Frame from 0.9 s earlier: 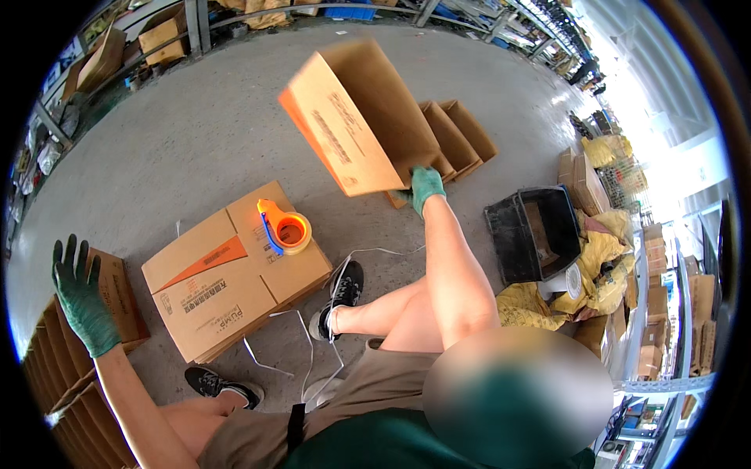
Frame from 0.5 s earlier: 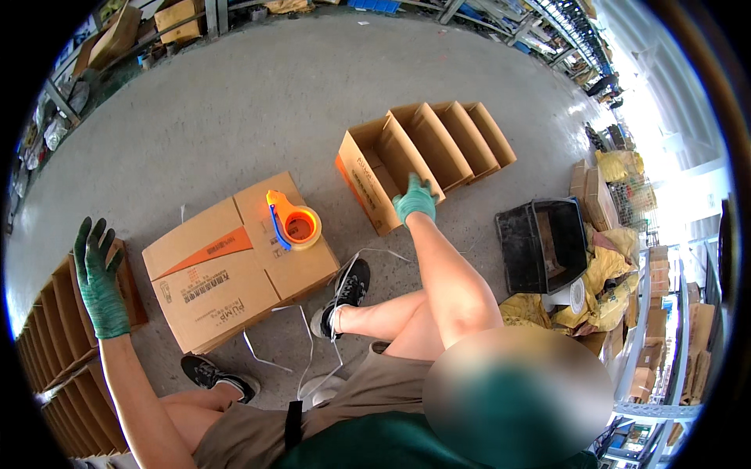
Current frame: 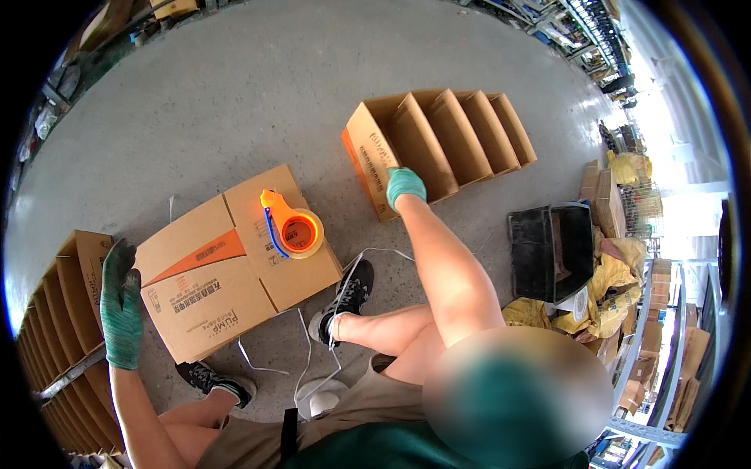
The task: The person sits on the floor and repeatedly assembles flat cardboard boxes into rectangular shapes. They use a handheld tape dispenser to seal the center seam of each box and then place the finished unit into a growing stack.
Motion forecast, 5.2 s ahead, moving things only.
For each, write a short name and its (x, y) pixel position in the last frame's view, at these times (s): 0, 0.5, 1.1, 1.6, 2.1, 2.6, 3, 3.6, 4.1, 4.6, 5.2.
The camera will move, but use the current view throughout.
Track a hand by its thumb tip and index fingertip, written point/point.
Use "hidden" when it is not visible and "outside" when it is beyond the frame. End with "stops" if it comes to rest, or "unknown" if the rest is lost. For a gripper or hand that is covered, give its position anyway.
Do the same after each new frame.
open cardboard box with orange stripe: (393, 155) (431, 138) (420, 174) stops
folding cardboard box with orange stripe: (237, 263) (237, 263) (228, 261) (134, 266) (149, 264) (146, 289) (158, 283) (172, 299) (184, 299) stops
orange and blue tape dispenser: (292, 227) (292, 227) (293, 224) (314, 252) (277, 299) (241, 374) (241, 374) (241, 374) (241, 374) (241, 374) (302, 253)
left hand: (131, 273)/(122, 245) (154, 295)/(147, 273) (164, 314)/(159, 307) (85, 328)/(78, 317) (100, 336)/(93, 324) (108, 336)/(103, 326) (144, 343)/(128, 318) (130, 370)/(132, 331) (136, 324)/(94, 306) (125, 320)/(107, 299) (128, 322)/(106, 302)
right hand: (396, 180)/(394, 174) (427, 167)/(426, 155) (304, 253)/(294, 238) (302, 258)/(304, 244) (268, 266)/(258, 245) (224, 235)/(183, 201) (199, 251)/(178, 249) (229, 236)/(214, 236) (231, 228)/(226, 200) (223, 255)/(213, 212) (298, 255)/(291, 242)

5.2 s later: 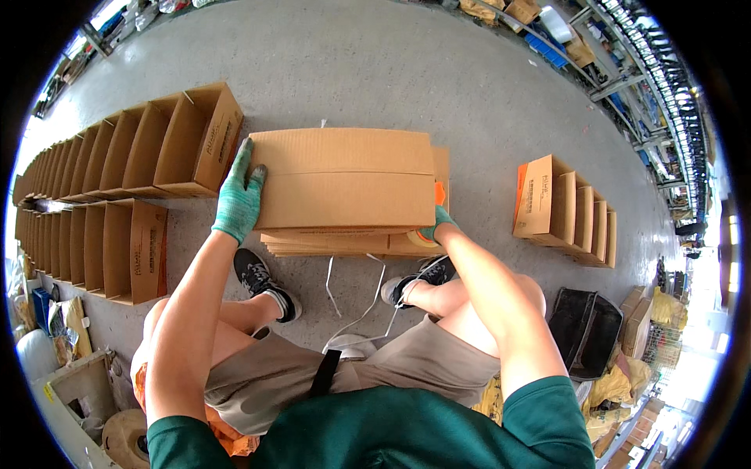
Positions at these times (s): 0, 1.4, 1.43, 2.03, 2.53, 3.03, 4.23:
folding cardboard box with orange stripe: (343, 182) (326, 184) (326, 184) (326, 184) (335, 184) (343, 181) (348, 182)
orange and blue tape dispenser: (434, 217) (384, 163) (384, 162) (357, 167) (351, 168) (472, 170) (449, 199)
left hand: (265, 169)/(253, 141) (346, 153)/(376, 175) (346, 153)/(377, 173) (223, 170)/(236, 174) (246, 171)/(248, 165) (266, 162)/(274, 146) (277, 170)/(268, 146)
right hand: (411, 223)/(410, 211) (418, 155)/(416, 157) (418, 155)/(416, 156) (383, 166)/(398, 163) (365, 164)/(372, 150) (491, 172)/(486, 153) (441, 170)/(432, 180)

